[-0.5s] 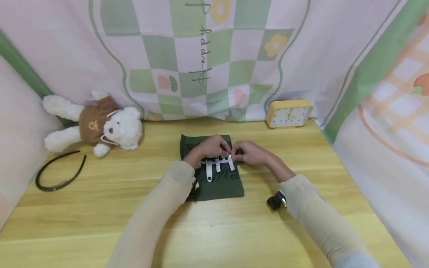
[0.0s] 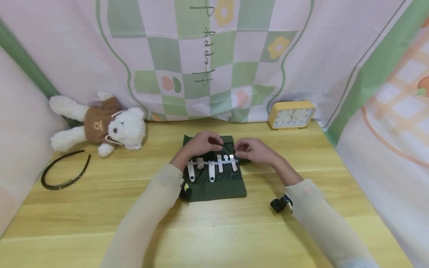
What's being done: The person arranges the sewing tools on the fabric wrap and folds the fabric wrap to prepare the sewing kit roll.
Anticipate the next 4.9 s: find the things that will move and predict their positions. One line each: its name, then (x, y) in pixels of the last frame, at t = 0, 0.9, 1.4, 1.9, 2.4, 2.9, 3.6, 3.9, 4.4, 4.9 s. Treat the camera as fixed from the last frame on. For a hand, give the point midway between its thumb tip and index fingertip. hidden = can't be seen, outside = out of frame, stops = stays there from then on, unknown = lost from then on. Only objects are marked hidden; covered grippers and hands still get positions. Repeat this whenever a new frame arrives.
dark green fabric tool wrap: (214, 169) (212, 168) (212, 168) (212, 168) (212, 169) (210, 168) (207, 166) (206, 165) stops
small pale pink sewing tool: (233, 162) (233, 162) (233, 162) (233, 162) (233, 162) (230, 160) (222, 149) (219, 146) (212, 142) (206, 142)
left hand: (232, 146) (198, 133) (193, 133) (194, 136) (194, 137) (189, 138) (175, 151) (174, 155) (174, 171) (178, 183)
right hand: (244, 153) (250, 164) (255, 179) (255, 188) (254, 193) (255, 187) (255, 162) (253, 154) (249, 143) (243, 137)

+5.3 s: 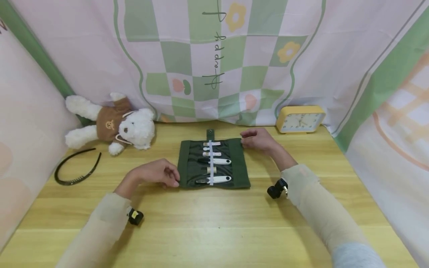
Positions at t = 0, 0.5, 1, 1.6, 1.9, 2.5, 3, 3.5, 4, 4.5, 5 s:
left hand: (188, 184) (193, 176) (197, 184) (194, 186) (193, 183) (192, 171) (192, 168) (195, 171) (196, 176) (196, 173) (195, 167)
right hand: (250, 138) (250, 152) (248, 182) (249, 187) (250, 184) (251, 171) (249, 166) (248, 169) (247, 179) (249, 173) (248, 164)

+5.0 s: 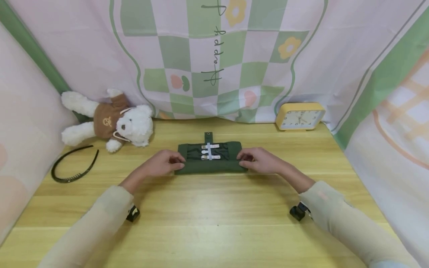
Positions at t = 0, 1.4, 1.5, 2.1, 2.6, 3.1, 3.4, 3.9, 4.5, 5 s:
left hand: (194, 164) (196, 172) (196, 172) (195, 169) (196, 161) (197, 161) (197, 163) (208, 163) stops
right hand: (247, 162) (244, 171) (244, 171) (244, 170) (242, 161) (243, 162) (242, 164) (240, 165) (231, 149) (223, 141)

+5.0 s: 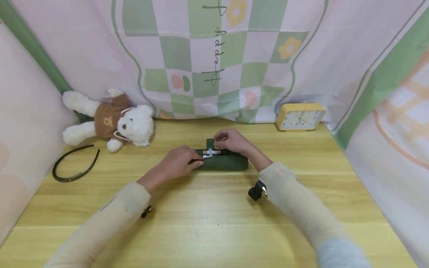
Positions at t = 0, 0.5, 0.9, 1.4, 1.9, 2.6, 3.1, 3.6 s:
left hand: (212, 163) (212, 161) (212, 159) (212, 158) (210, 155) (213, 150) (219, 156) (220, 154)
right hand: (223, 141) (221, 140) (221, 140) (220, 139) (220, 144) (220, 154) stops

